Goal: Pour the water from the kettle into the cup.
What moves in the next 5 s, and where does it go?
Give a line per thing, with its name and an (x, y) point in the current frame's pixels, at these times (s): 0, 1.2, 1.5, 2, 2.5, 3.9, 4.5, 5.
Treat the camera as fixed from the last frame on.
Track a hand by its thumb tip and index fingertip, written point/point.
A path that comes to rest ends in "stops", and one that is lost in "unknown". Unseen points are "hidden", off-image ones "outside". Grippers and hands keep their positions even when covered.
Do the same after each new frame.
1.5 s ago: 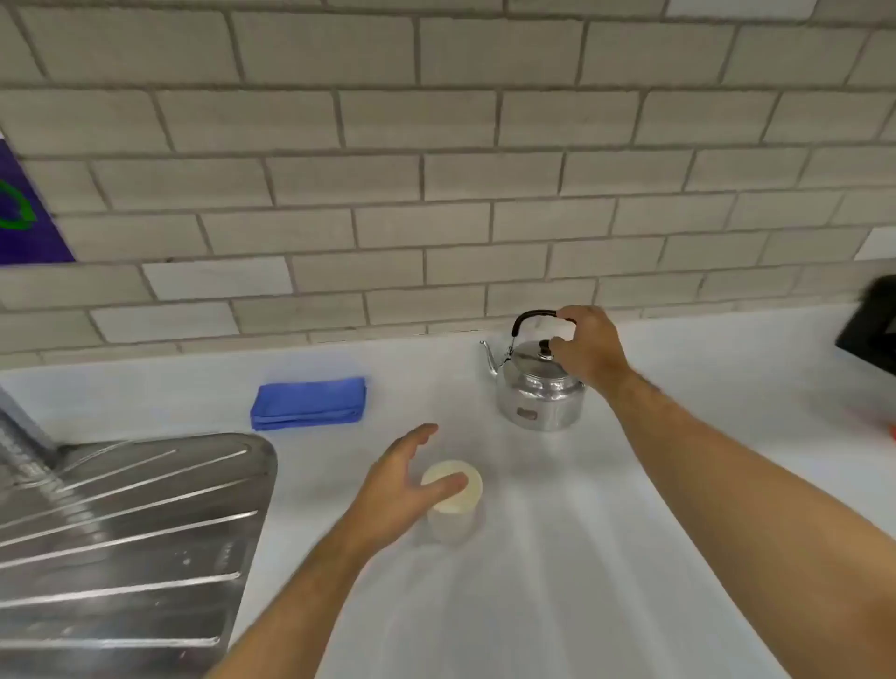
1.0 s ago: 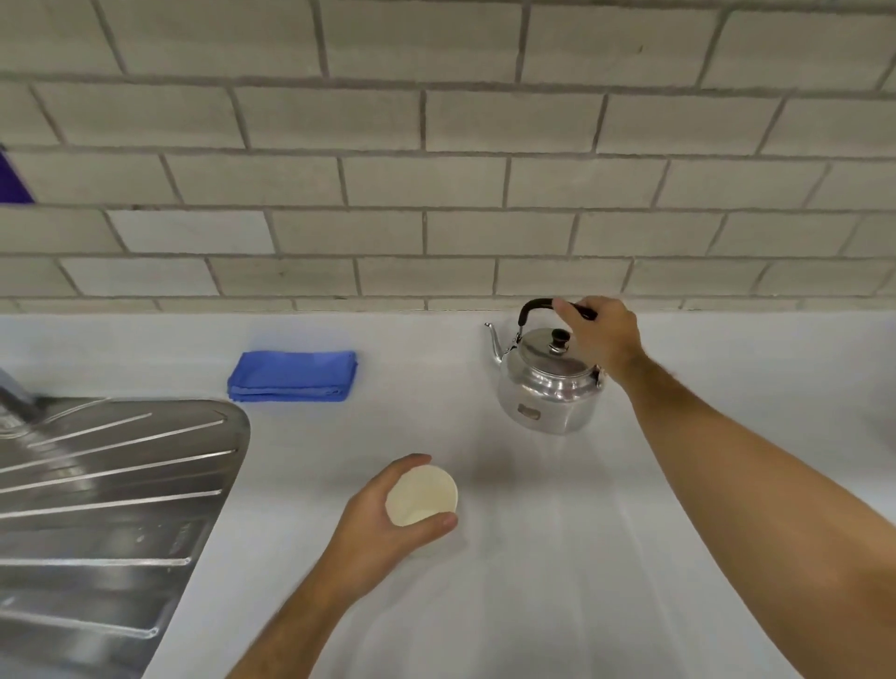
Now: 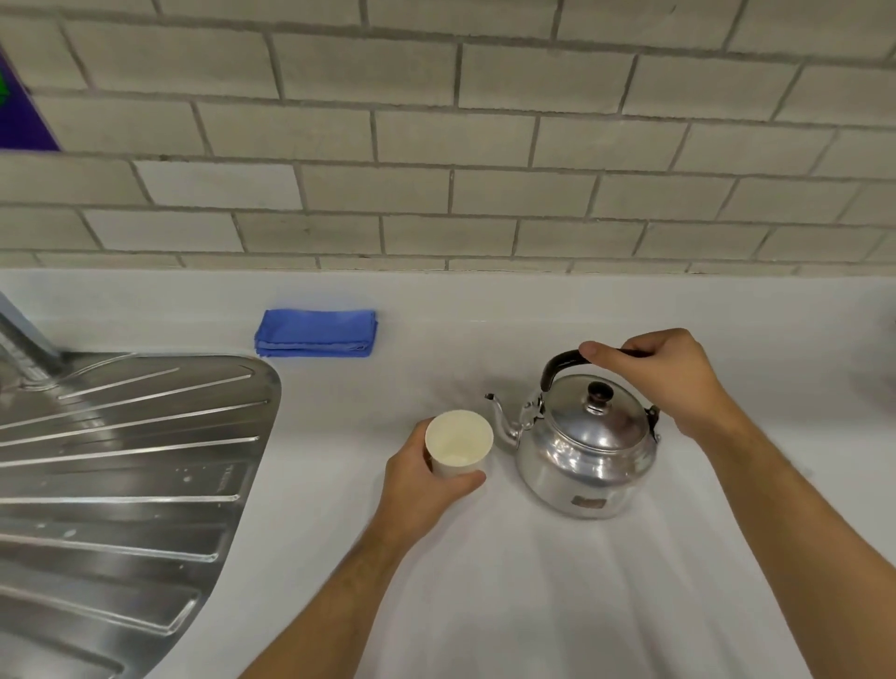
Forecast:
silver kettle with black handle: (587, 447) (616, 426) (618, 429) (623, 426) (623, 423) (590, 414) (562, 338) (566, 337)
left hand: (483, 482)/(456, 427) (482, 486)/(455, 430) (481, 487)/(453, 429) (483, 487)/(454, 426) (485, 485)/(453, 424) (484, 482)/(457, 422) (489, 476)/(462, 415) (440, 477)/(446, 423)
right hand: (580, 350)/(653, 373) (542, 362)/(614, 368) (542, 365)/(612, 373) (540, 362)/(612, 368) (537, 365)/(613, 366) (580, 309)/(652, 337) (558, 255)/(609, 283) (572, 256)/(592, 259)

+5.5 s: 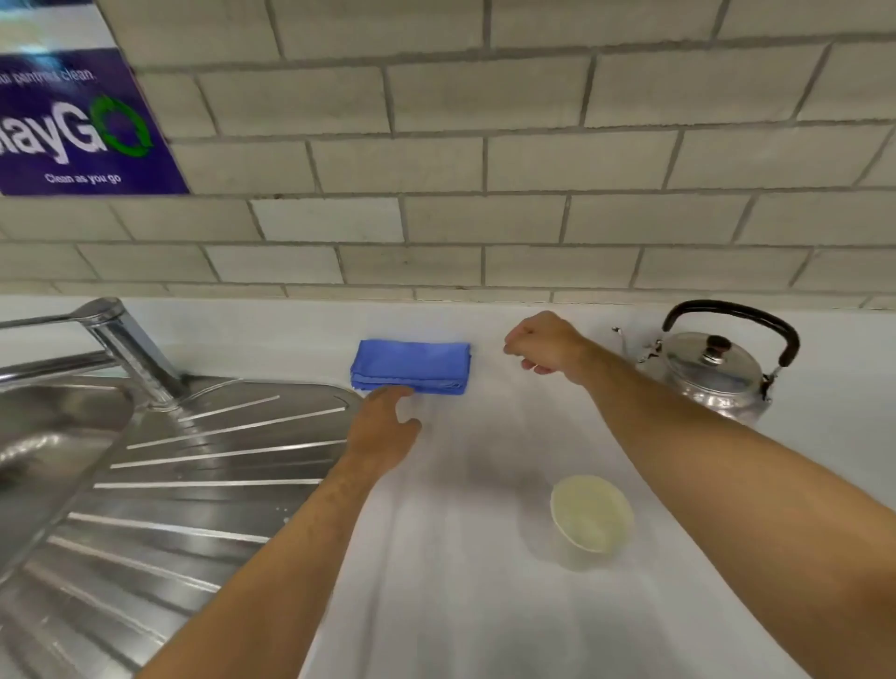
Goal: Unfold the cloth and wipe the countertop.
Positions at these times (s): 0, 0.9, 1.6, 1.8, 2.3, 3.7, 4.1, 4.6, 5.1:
folded blue cloth: (412, 363) (405, 346) (510, 652) outside outside outside (708, 599) outside outside
left hand: (413, 420)/(408, 390) (397, 374)/(380, 338) (481, 643)/(472, 594) (508, 661)/(517, 609) outside outside (721, 637)/(704, 569) outside outside
right hand: (506, 348)/(507, 350) (435, 328)/(432, 320) (574, 619)/(567, 595) (672, 668)/(672, 624) outside outside (757, 636)/(715, 556) outside outside

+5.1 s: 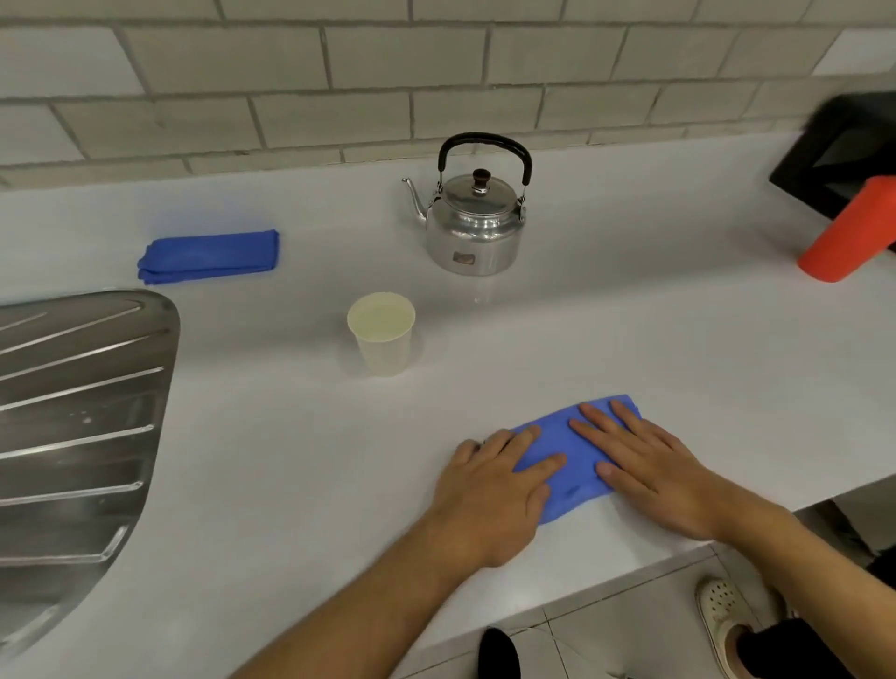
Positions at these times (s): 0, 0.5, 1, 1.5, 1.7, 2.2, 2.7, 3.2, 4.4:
folded blue cloth: (571, 456) (575, 406) (456, 335) (435, 315) (423, 284) (386, 251) (379, 297) (364, 277) (255, 426)
left hand: (544, 478)/(559, 442) (383, 426)/(402, 418) (266, 375)/(261, 348) (267, 369)/(263, 350) (267, 371)/(262, 350) (267, 370)/(264, 350) (275, 356)/(273, 331) (354, 284)/(364, 261) (224, 448)/(248, 397)
right hand: (603, 459)/(576, 415) (509, 381)/(576, 386) (443, 357)/(433, 328) (412, 319)/(398, 290) (397, 281)/(389, 253) (358, 246)/(353, 223) (402, 285)/(370, 278) (392, 290)/(372, 279) (280, 403)/(266, 418)

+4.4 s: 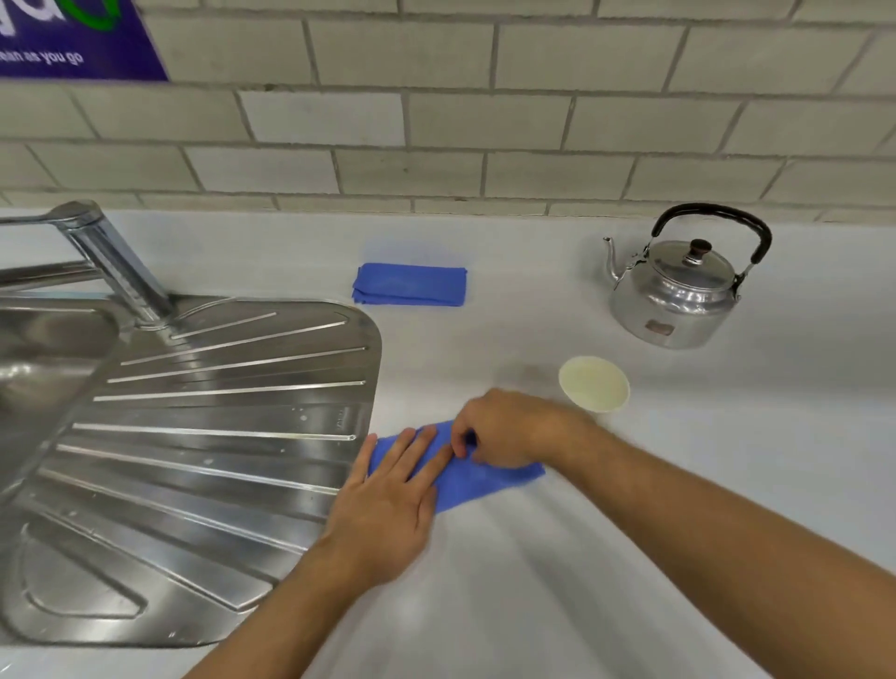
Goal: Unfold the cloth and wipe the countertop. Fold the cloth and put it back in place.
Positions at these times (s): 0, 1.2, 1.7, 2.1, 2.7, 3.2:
folded blue cloth: (454, 465) (455, 381) (497, 477) (538, 516) (527, 508) (448, 285)
left hand: (433, 483)/(449, 434) (488, 390)/(498, 355) (550, 502)/(559, 455) (585, 562)/(610, 531) (488, 513)/(468, 501) (374, 288)/(373, 279)
right hand: (476, 447)/(460, 457) (635, 431)/(633, 393) (636, 430)/(632, 393) (643, 459)/(632, 449) (584, 509)/(582, 466) (516, 286)/(512, 265)

